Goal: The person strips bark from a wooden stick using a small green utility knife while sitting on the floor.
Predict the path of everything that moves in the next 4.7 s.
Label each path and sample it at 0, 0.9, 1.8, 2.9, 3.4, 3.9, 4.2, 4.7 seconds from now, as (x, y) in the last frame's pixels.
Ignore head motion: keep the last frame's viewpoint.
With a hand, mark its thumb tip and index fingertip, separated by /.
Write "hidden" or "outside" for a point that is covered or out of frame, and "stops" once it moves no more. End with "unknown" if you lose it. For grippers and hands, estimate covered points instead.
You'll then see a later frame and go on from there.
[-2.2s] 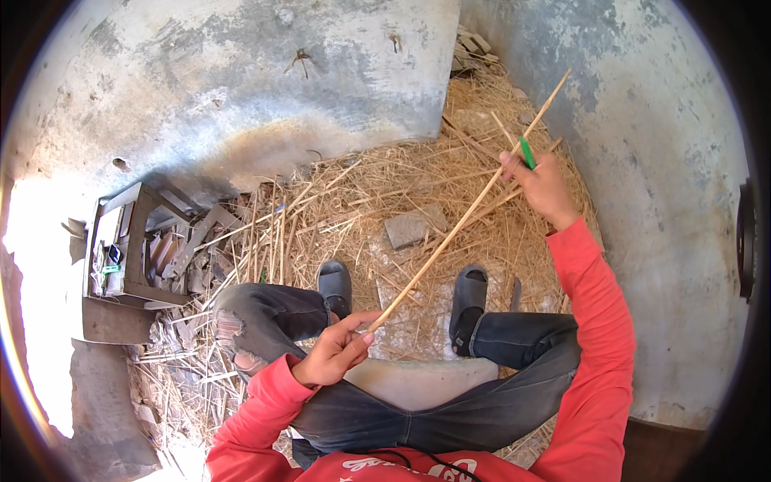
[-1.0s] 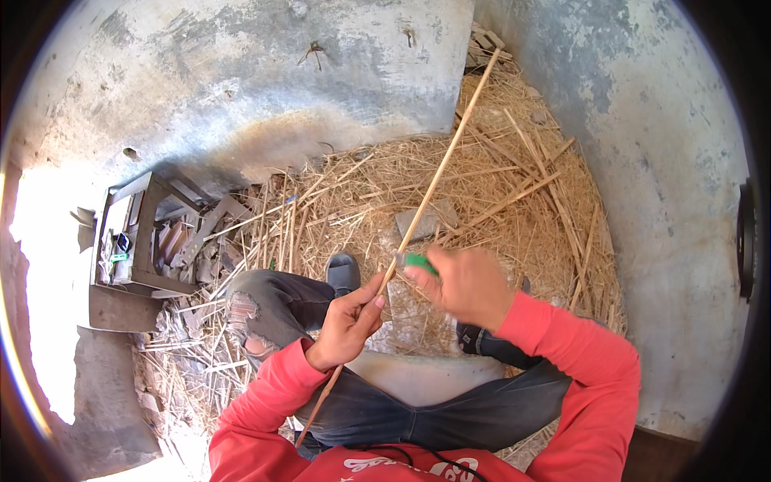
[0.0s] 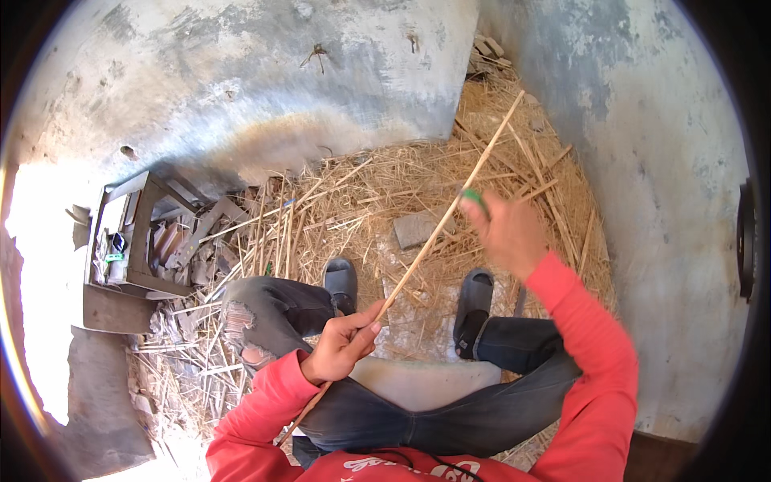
long thin wooden stick: (413, 265) (401, 260) (427, 282) (434, 287) (423, 278) (424, 280) (412, 281) (422, 288)
green utility knife: (476, 200) (471, 239) (515, 194) (566, 194) (450, 279) (489, 227) (423, 296) hidden
left hand: (379, 324)/(389, 296) (373, 318)/(387, 292) (382, 339)/(397, 314) (385, 341)/(403, 320) (385, 327)/(405, 308) (385, 333)/(404, 314) (387, 319)/(404, 297) (372, 344)/(394, 329)
right hand: (453, 220)/(473, 226) (472, 246)/(486, 241) (506, 198)/(522, 202) (545, 171)/(540, 186) (443, 284)/(454, 277) (483, 238)/(491, 239) (416, 305)/(439, 294) (577, 169)/(577, 177)

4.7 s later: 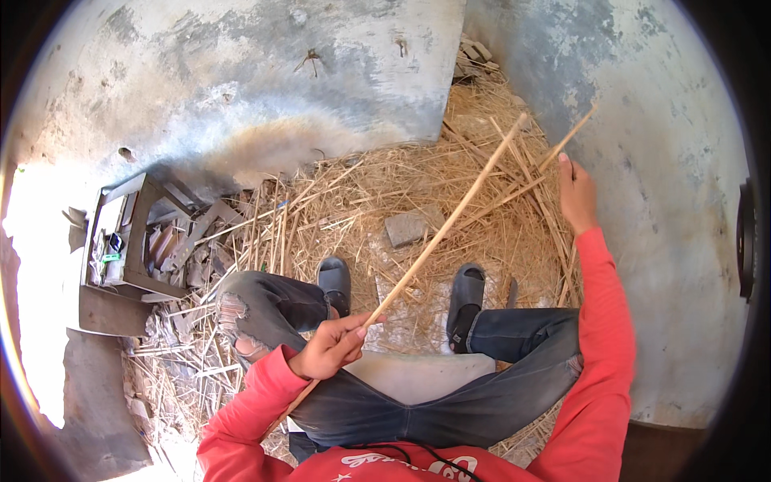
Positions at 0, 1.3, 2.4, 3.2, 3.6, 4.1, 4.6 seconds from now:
long thin wooden stick: (410, 275) (405, 265) (411, 266) (416, 248) (416, 263) (412, 265) (426, 259)
green utility knife: hidden (430, 253) (459, 227) (444, 255) (457, 227) (478, 203) (500, 176)
left hand: (363, 331)/(384, 316) (379, 315)/(393, 300) (376, 322)/(393, 309) (386, 310)/(397, 289) (381, 317)/(396, 301) (374, 331)/(384, 310) (397, 317)/(406, 292)
right hand: (556, 158)/(557, 167) (416, 267)/(436, 265) (463, 218)/(468, 202) (441, 260)/(456, 257) (452, 237)/(459, 233) (562, 155)/(553, 167) (480, 177)/(475, 187)

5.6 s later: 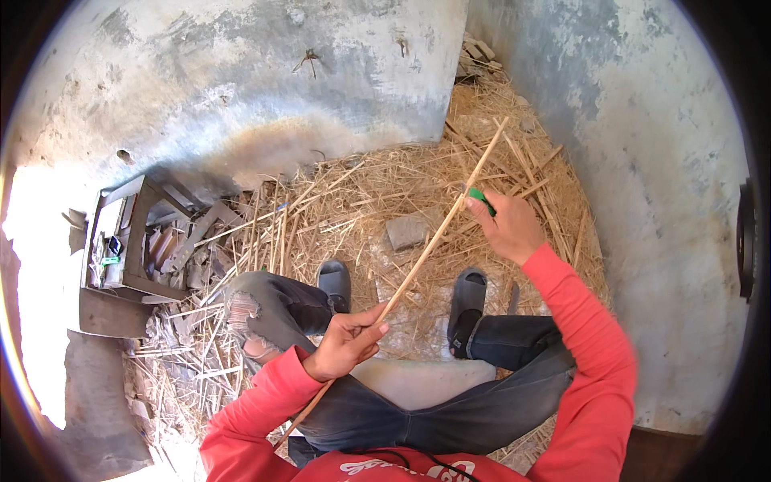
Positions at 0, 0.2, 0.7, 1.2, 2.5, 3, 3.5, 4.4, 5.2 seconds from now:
long thin wooden stick: (406, 282) (406, 272) (405, 270) (415, 282) (397, 270) (398, 273) (387, 282) (403, 278) (415, 284)
green utility knife: (481, 199) (441, 239) (466, 224) (500, 199) (407, 282) (408, 290) (408, 274) (506, 191) (564, 162)
left hand: (383, 325)/(394, 300) (380, 325)/(391, 301) (374, 327)/(389, 305) (382, 331)/(395, 309) (387, 307)/(393, 294) (383, 313)/(388, 300) (377, 323)/(379, 309) (378, 327)/(383, 311) (386, 333)/(389, 313)
right hand: (470, 197)/(478, 204) (444, 235)/(458, 228) (458, 230)/(472, 224) (486, 200)/(486, 193) (402, 289)/(423, 279) (411, 275)/(433, 270) (411, 269)/(429, 262) (474, 195)/(486, 172) (532, 147)/(533, 157)

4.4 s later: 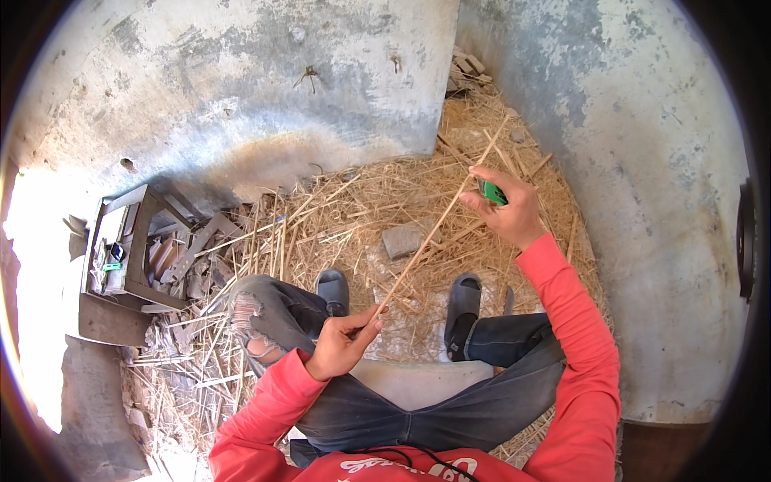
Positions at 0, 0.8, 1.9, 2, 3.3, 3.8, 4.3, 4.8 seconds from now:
long thin wooden stick: (400, 280) (411, 283) (459, 339) (454, 341) (428, 355) (414, 373) (432, 359) (385, 397)
green utility knife: (493, 193) (547, 164) (549, 302) (541, 307) (463, 344) (487, 342) (459, 357) (527, 316)
right hand: (464, 198)/(474, 177) (516, 152)/(519, 162) (547, 270)/(529, 274) (538, 276)/(520, 281) (454, 346)/(466, 353) (476, 346)/(483, 352) (450, 358)/(463, 365) (522, 315)/(516, 324)

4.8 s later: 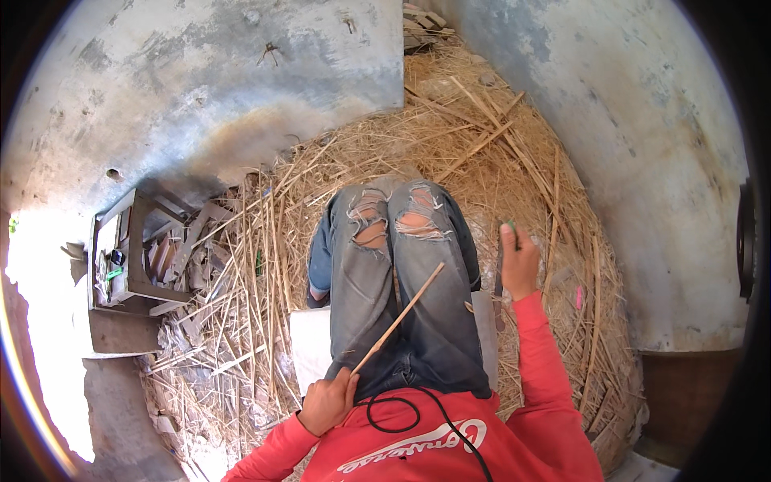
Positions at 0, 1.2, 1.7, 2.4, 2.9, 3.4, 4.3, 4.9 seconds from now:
long thin wooden stick: (385, 335) (404, 312) (433, 279) (417, 302) (403, 316) (427, 302) (440, 283) (447, 278)
green utility knife: (512, 230) (508, 237) (461, 280) (458, 273) (506, 231) (486, 250) (481, 273) (477, 288)
left hand: (359, 376)/(350, 379) (379, 350)/(373, 356) (417, 312)/(407, 321) (396, 342)/(387, 348) (374, 356)/(369, 377) (404, 329)/(396, 354) (418, 308)/(405, 337) (422, 300)/(407, 328)
right hand: (505, 228)/(504, 241) (503, 237)/(503, 251) (454, 280)/(465, 291) (449, 272)/(460, 285) (507, 229)/(502, 246) (483, 247)/(478, 256) (464, 264)/(459, 275) (474, 267)/(477, 300)

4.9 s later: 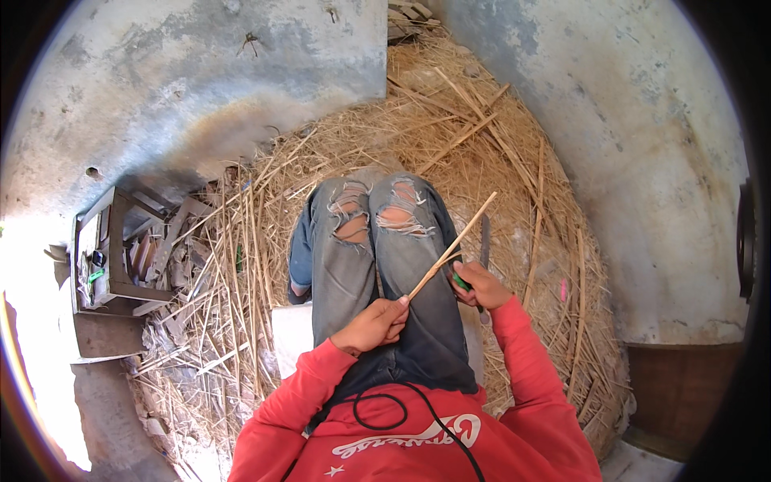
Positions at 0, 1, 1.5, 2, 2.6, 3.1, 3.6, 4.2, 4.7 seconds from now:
long thin wooden stick: (430, 274) (429, 271) (424, 277) (418, 281) stops
green utility knife: (461, 283) (470, 266) (452, 257) (457, 250) (472, 238) (539, 183) (456, 256) (474, 232) (449, 271)
left hand: (405, 296)/(390, 325) (404, 298)/(393, 332) (399, 305)/(386, 338) (395, 308)/(383, 341) (388, 312)/(376, 344) (388, 315)/(375, 347) (396, 319)/(391, 324) (397, 319)/(389, 318) (393, 323)/(384, 323)
right hand: (458, 261)/(462, 295) (469, 269)/(469, 275) (451, 253)/(462, 261) (454, 246)/(468, 249) (471, 226)/(486, 237) (533, 178)/(543, 180) (451, 255)/(463, 255) (456, 244)/(470, 252) (447, 269)/(462, 268)

